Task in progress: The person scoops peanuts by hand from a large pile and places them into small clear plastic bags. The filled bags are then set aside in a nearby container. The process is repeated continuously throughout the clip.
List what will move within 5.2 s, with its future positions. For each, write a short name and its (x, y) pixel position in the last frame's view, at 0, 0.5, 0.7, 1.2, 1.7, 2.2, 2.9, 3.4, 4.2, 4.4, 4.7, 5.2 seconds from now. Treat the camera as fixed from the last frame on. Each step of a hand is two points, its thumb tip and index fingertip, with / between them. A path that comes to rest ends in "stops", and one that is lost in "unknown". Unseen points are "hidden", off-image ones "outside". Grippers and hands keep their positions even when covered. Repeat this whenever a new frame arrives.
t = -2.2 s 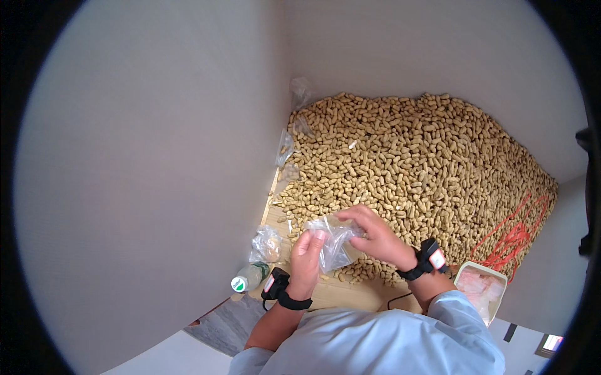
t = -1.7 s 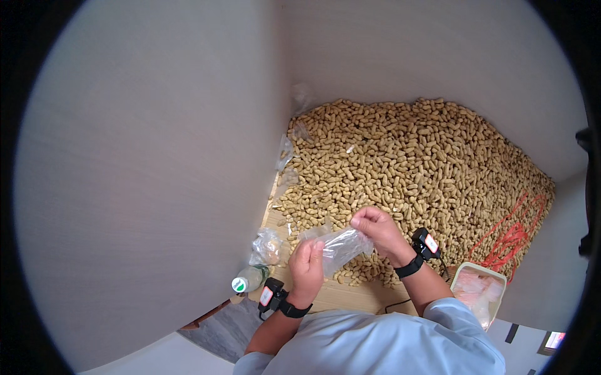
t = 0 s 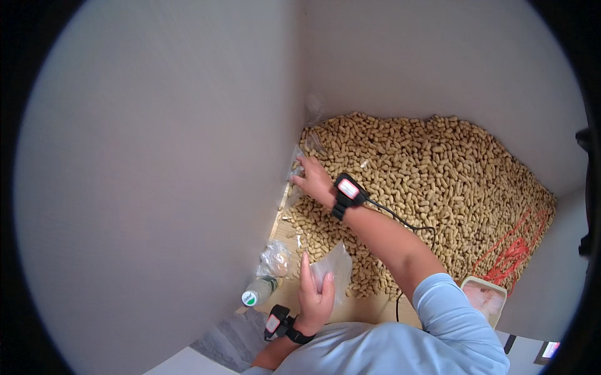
bunch of clear plastic bags: (332, 269) (333, 274) (341, 273) (330, 256) (335, 253) (348, 273) (321, 259) (321, 242) (330, 267) (329, 262) (331, 256) (323, 241)
clear zip bag: (297, 164) (318, 152) (357, 185) (339, 232) (394, 262) (367, 264) (408, 227) hidden hidden hidden hidden hidden
clear zip bag: (315, 142) (315, 142) (315, 142) (315, 142) (315, 142) (315, 142) hidden hidden (310, 137) (342, 163) (366, 158) hidden
left hand: (327, 273)/(317, 257) (324, 280)/(332, 273) (331, 276)/(337, 271) (338, 258)/(332, 246) (326, 256)/(336, 252) (349, 275)/(357, 260) (310, 262)/(316, 255) (305, 257)/(297, 244) (323, 267)/(331, 260) (325, 264)/(332, 257) (324, 260)/(328, 249) (307, 250)/(301, 239)
right hand: (293, 177)/(299, 160) (326, 140)/(321, 138) (353, 167)/(353, 166) (341, 250)/(333, 245) (385, 227)/(372, 224) (364, 243)/(369, 231) (410, 222)/(409, 217) (333, 265)/(333, 260) (322, 134)/(321, 134) (348, 135)/(347, 137) (366, 138)/(367, 136) (314, 174)/(307, 160)

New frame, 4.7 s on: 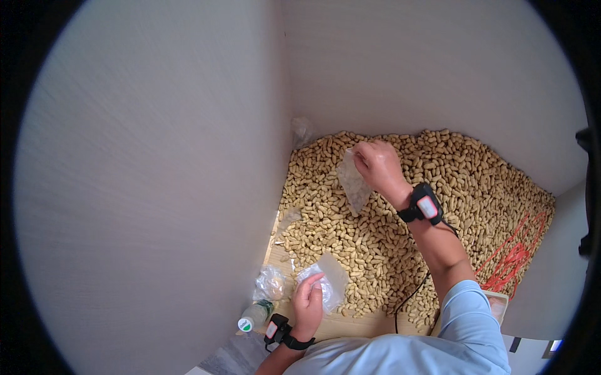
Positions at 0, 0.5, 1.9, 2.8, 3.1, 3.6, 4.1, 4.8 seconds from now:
bunch of clear plastic bags: (324, 280) (315, 266) (336, 310) (334, 317) (332, 324) (336, 312) (319, 302) (322, 285)
clear zip bag: (302, 130) (302, 130) (351, 298) hidden hidden hidden hidden hidden
clear zip bag: (289, 217) (289, 217) (289, 217) (289, 217) (288, 214) (330, 169) (363, 253) (324, 280)
left hand: (317, 284)/(320, 273) (300, 275)/(294, 264) (332, 300)/(336, 309) (321, 324)/(327, 312) (316, 333)/(328, 329) (316, 321)/(327, 317) (313, 305)/(319, 298) (302, 306)/(309, 289)
right hand: (354, 161)/(355, 158) (303, 200)/(295, 185) (361, 276)/(361, 275) (323, 240)/(324, 235) (293, 210)/(290, 195) (350, 160)/(346, 156) (392, 213)/(383, 212) (353, 257)/(348, 252)

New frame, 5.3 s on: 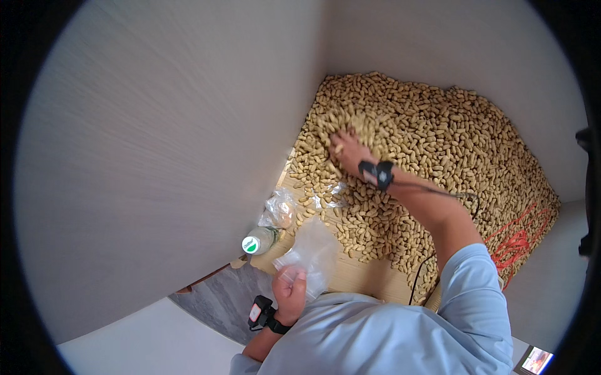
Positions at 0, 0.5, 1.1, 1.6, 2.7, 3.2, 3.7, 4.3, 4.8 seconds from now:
bunch of clear plastic bags: (310, 257) (311, 254) (307, 261) (316, 253) (321, 241) (343, 212) (344, 217) (351, 216) (345, 217)
stack of clear zip bags: (329, 196) (329, 196) (340, 188) (380, 149) (375, 165) (381, 173) stops
left hand: (301, 274)/(303, 273) (304, 276)/(305, 274) (299, 279)/(301, 277) (307, 269)/(308, 268) (313, 243)/(316, 243) (355, 218)/(344, 202) (340, 223)/(334, 207) (345, 228)/(340, 209) (340, 222)/(335, 206)
right hand: (345, 158)/(331, 144) (334, 200)/(333, 190) (339, 172)/(334, 165) (382, 144)/(378, 129) (366, 181)/(360, 172) (353, 231)/(351, 205) (373, 189)/(359, 189) (364, 212)/(358, 202) (360, 219)/(351, 211)

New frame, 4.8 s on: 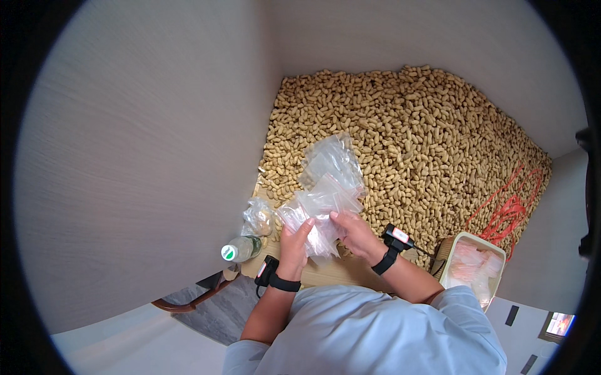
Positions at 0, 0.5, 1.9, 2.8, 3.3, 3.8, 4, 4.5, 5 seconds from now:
bunch of clear plastic bags: (317, 216) (304, 219) (294, 202) (370, 270) (453, 318) (469, 315) (462, 288) (462, 285) (478, 285)
stack of clear zip bags: (333, 165) (333, 165) (310, 195) hidden hidden hidden hidden hidden hidden
left hand: (312, 221)/(307, 206) (309, 232)/(305, 217) (298, 229)/(286, 212) (341, 264)/(344, 231) (458, 311)/(477, 277) (483, 302)/(495, 292) (479, 273)/(486, 267) (486, 280)/(496, 272) (376, 265)/(382, 255)
right hand: (332, 215)/(322, 209) (314, 240)/(312, 216) (311, 249)/(306, 232) (427, 278)/(387, 256) (481, 300)/(490, 285) (462, 298)/(475, 288) (468, 307)/(476, 299) (468, 281)/(479, 268) (485, 281)/(490, 271)

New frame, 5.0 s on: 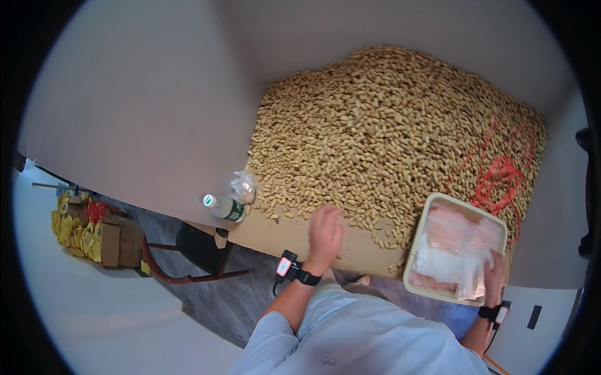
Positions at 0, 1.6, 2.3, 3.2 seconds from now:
crumpled plastic bag with contents: (243, 187) (243, 187) (245, 190) (256, 198)
left hand: (337, 223)/(339, 211) (282, 229)/(282, 218) (239, 241)/(223, 231) (257, 223)/(241, 206)
right hand: (487, 261)/(491, 250) (302, 154)/(292, 144) (253, 195)/(260, 185) (260, 211)/(258, 204)

